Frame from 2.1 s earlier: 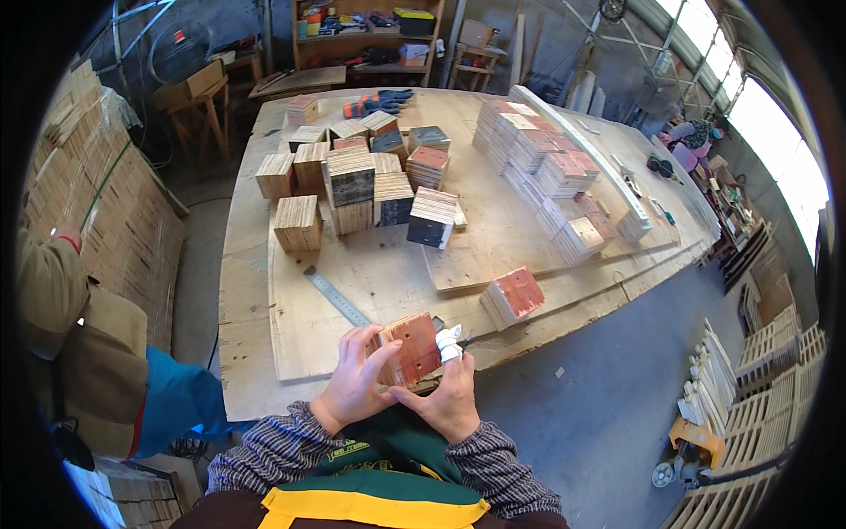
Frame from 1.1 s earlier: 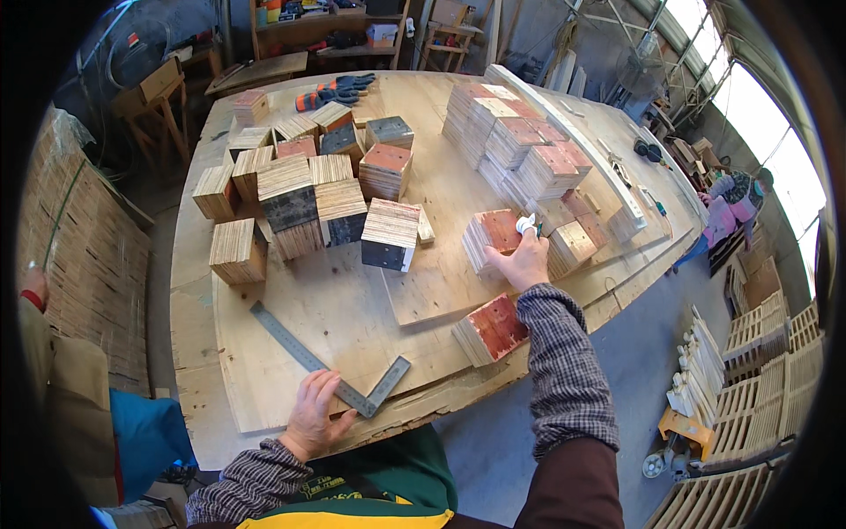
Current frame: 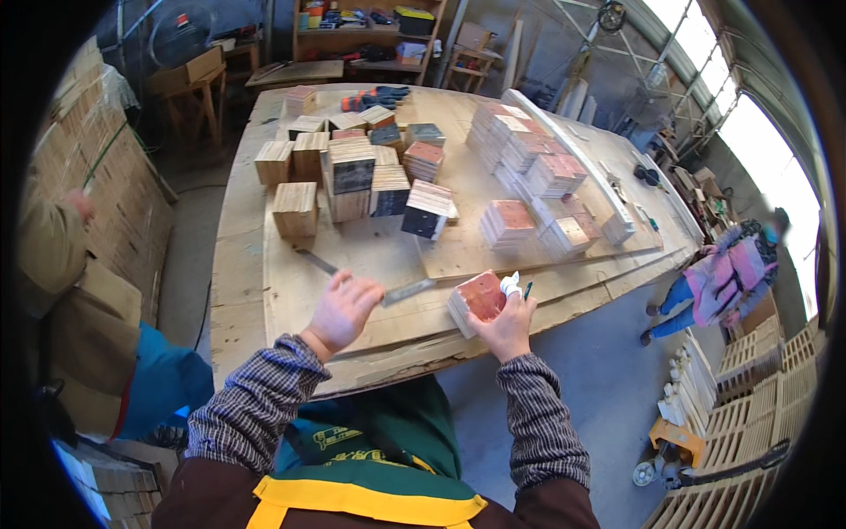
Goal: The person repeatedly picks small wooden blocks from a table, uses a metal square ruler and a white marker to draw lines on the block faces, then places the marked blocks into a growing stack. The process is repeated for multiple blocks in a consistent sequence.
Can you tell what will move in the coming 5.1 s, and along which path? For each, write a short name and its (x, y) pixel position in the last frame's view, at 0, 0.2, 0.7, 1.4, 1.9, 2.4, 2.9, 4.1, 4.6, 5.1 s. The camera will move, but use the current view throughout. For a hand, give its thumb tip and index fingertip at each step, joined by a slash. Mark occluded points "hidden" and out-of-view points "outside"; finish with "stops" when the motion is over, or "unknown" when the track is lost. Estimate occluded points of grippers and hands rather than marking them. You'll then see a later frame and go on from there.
red-topped plywood block with chipped edge: (477, 303) (397, 308) (373, 305) (363, 312) (374, 310) stops
metal square ruler: (360, 286) (332, 283) (313, 291) (361, 275) (337, 310) (332, 310) stops
thin green marker pen: (527, 290) (455, 289) (425, 334) (434, 327) (416, 344) hidden hidden (453, 317) (425, 312) (414, 305)
left hand: (372, 305)/(382, 291) (346, 288)/(354, 271) (374, 317)/(402, 293) (369, 343)/(339, 282) (367, 343)/(352, 287) (366, 338)/(354, 289) (365, 338)/(355, 288) (368, 328)/(351, 293) stops
right hand: (469, 313)/(507, 288) (392, 319)/(433, 291) (427, 308)/(422, 300) (435, 304)/(433, 294) (414, 321)/(414, 311) (410, 325)/(413, 315) (409, 325)/(414, 315) (457, 312)/(453, 298) (423, 303)/(414, 299) (407, 297)/(400, 302)

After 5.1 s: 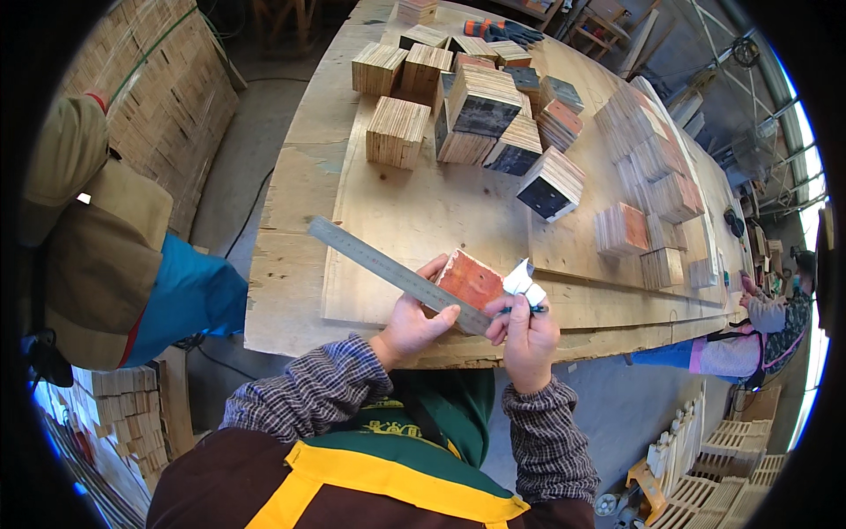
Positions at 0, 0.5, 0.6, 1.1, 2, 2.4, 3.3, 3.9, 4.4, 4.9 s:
red-topped plywood block with chipped edge: (468, 284) (468, 282) (469, 282) (463, 277) (470, 284) (470, 285) (467, 285) (458, 288) (582, 334) (693, 294)
metal square ruler: (416, 286) (412, 284) (413, 284) (411, 282) (419, 286) (417, 286) (420, 297) (335, 330) (371, 310) (361, 304)
thin green marker pen: (521, 309) (512, 296) (516, 296) (495, 291) (524, 306) (527, 304) (534, 378) hidden hidden hidden
left hand: (457, 309)/(444, 257) (459, 312)/(445, 259) (459, 313)/(445, 259) (464, 311)/(445, 257) (458, 310)/(447, 258) (457, 311)/(445, 258) (420, 281)/(441, 257) (328, 293)/(360, 311) (367, 282)/(394, 299) (369, 297)/(390, 304)
right hand: (516, 297)/(505, 298) (507, 279)/(493, 287) (507, 280)/(496, 286) (497, 278)/(485, 279) (518, 296)/(506, 297) (516, 290)/(503, 295) (528, 359)/(544, 342) (447, 316)/(503, 265) (563, 351)/(598, 333) (685, 294)/(698, 315)

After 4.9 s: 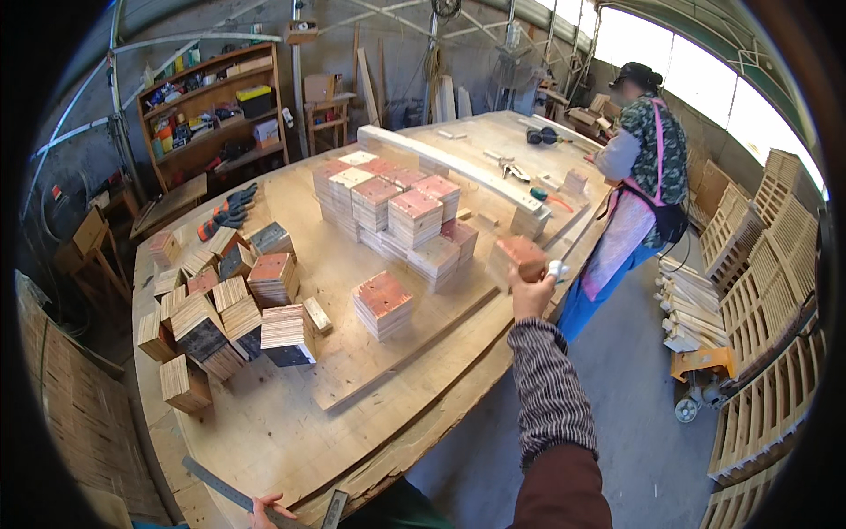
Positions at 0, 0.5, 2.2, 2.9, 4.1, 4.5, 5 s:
red-topped plywood block: (382, 305) (382, 305) (505, 297) stops
red-topped plywood block with chipped edge: (517, 262) (500, 259) stops
metal square ruler: (258, 508) (266, 518) (264, 508) (232, 500) outside outside (266, 515)
left hand: (258, 501)/(279, 496) (253, 505)/(279, 504) (259, 497)/(276, 491) (268, 512)/(274, 503) outside (242, 516)/(271, 514) (250, 500)/(275, 499)
right hand: (512, 269)/(546, 265) (484, 279)/(519, 273) (506, 304)/(536, 295) (538, 289)/(550, 286) (210, 450)/(212, 433) (371, 481)/(376, 462) (440, 291)/(468, 275)

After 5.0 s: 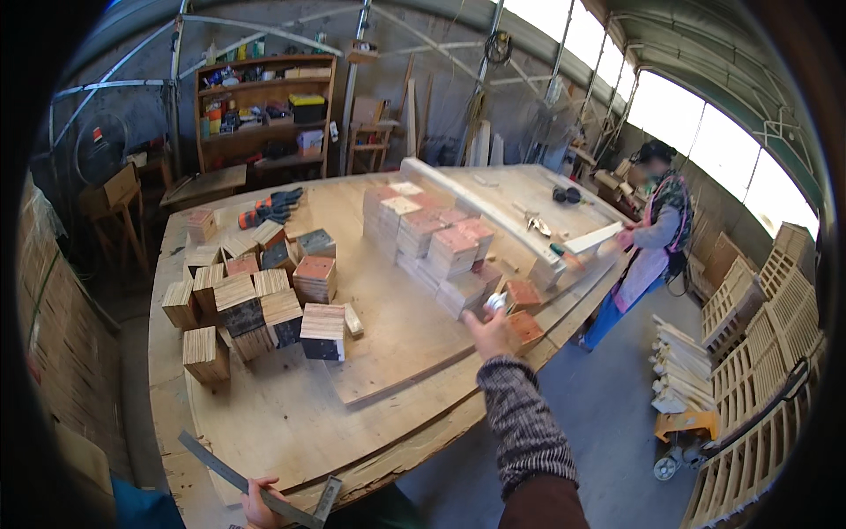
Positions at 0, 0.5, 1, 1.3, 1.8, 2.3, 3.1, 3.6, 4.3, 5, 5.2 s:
pale-topped plywood block: (460, 295) (465, 295) (460, 303) (446, 355) (292, 439) (290, 447) (290, 447) (288, 448) (297, 460) (294, 445) (295, 445)
metal square ruler: (258, 495) (245, 499) (212, 470) (254, 490) (256, 528) (245, 516) (286, 481) (304, 455) (298, 439) (273, 470) (271, 469)
thin green marker pen: (506, 305) (500, 293) (500, 306) (494, 358) hidden hidden hidden hidden hidden hidden hidden
left hand: (246, 478)/(270, 482) (246, 494)/(272, 494) (255, 490)/(276, 493) (254, 480)/(275, 484) (255, 520)/(283, 522) (222, 497)/(249, 496) (300, 499)/(250, 460) (308, 485)/(261, 439) (299, 491)/(262, 442) (300, 481)/(271, 435) (301, 480)/(272, 434)
right hand: (466, 317)/(490, 308) (457, 303)/(491, 293) (452, 308)/(490, 298) (439, 359)/(478, 345) (283, 460)/(328, 430) (342, 493)/(342, 472) (375, 481)/(369, 469) (393, 464)/(388, 454) (373, 439)/(372, 427) (335, 443)/(338, 427) (334, 446)/(340, 427)

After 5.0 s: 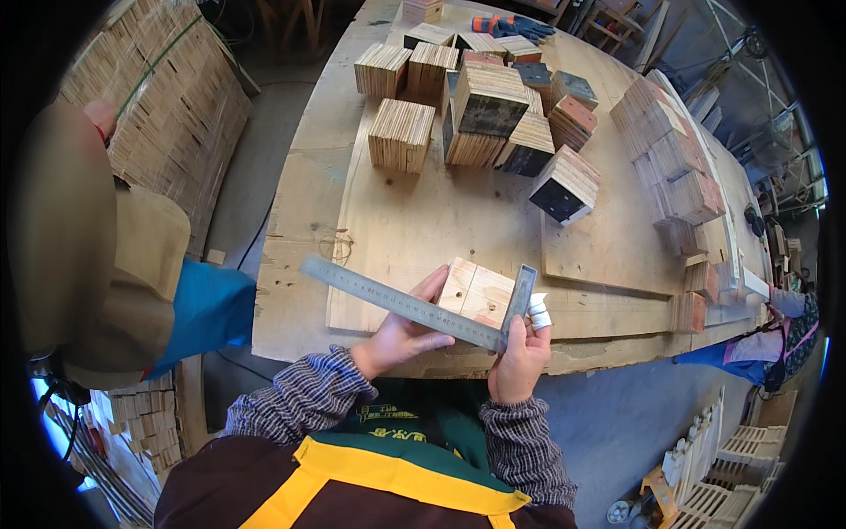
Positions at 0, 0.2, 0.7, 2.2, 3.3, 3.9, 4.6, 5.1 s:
pale-topped plywood block: (476, 298) (476, 298) (478, 292) (478, 285) (477, 284) (476, 283) (479, 283) (472, 273)
metal square ruler: (423, 312) (421, 310) (423, 297) (430, 281) (432, 284) (433, 283) (431, 280) (425, 273)
thin green marker pen: hidden hidden hidden hidden (543, 322) (537, 329) (526, 322) (484, 281)
left hand: (454, 342)/(448, 270) (456, 341)/(449, 269) (457, 330)/(452, 265) (449, 312)/(454, 256) (456, 298)/(453, 256) stops
right hand: (518, 317)/(528, 298) (514, 318)/(527, 298) (513, 310)/(530, 289) (504, 312)/(529, 290) (534, 320)/(554, 306) (559, 311)/(544, 289) (542, 298)/(530, 276) (502, 255)/(488, 235)

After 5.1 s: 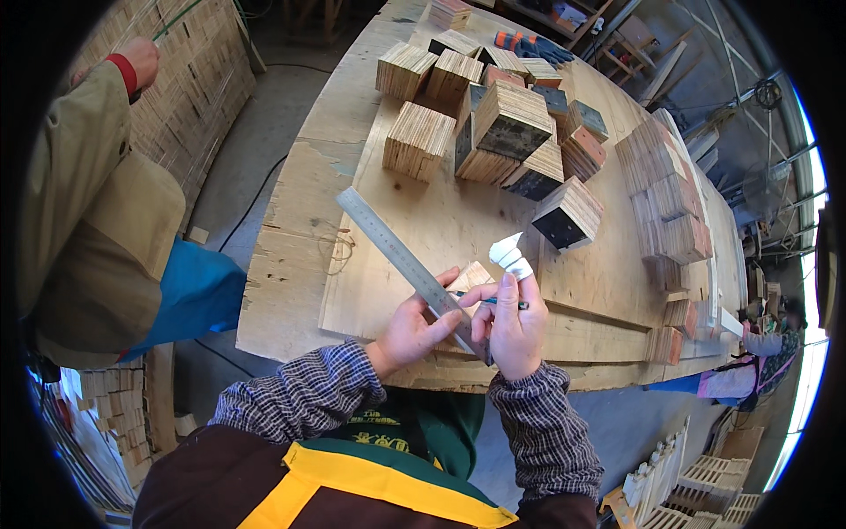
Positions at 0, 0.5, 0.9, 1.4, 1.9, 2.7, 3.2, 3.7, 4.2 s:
pale-topped plywood block: (472, 290) (472, 289) (472, 290) (475, 297) (476, 297) (477, 310) (468, 304) (512, 330) (672, 381)
metal square ruler: (426, 284) (426, 284) (426, 284) (429, 290) (430, 292) (384, 311) (338, 333) (354, 328) (376, 321)
thin green marker pen: (488, 300) (492, 299) (490, 298) (512, 316) (514, 318) (563, 367) (516, 298) hidden hidden
left hand: (458, 316)/(455, 272) (457, 317)/(453, 273) (458, 318)/(455, 276) (457, 316)/(455, 272) (457, 316)/(455, 272) (406, 328)/(436, 313) (337, 335)/(368, 340) (355, 335)/(379, 341) (376, 326)/(397, 335)
right hand: (509, 278)/(496, 256) (516, 277)/(498, 263) (516, 274)/(495, 263) (528, 288)/(508, 282) (527, 289)/(508, 277) (549, 361)/(572, 345) (439, 325)/(502, 292) (480, 338)/(539, 316) (655, 380)/(675, 387)

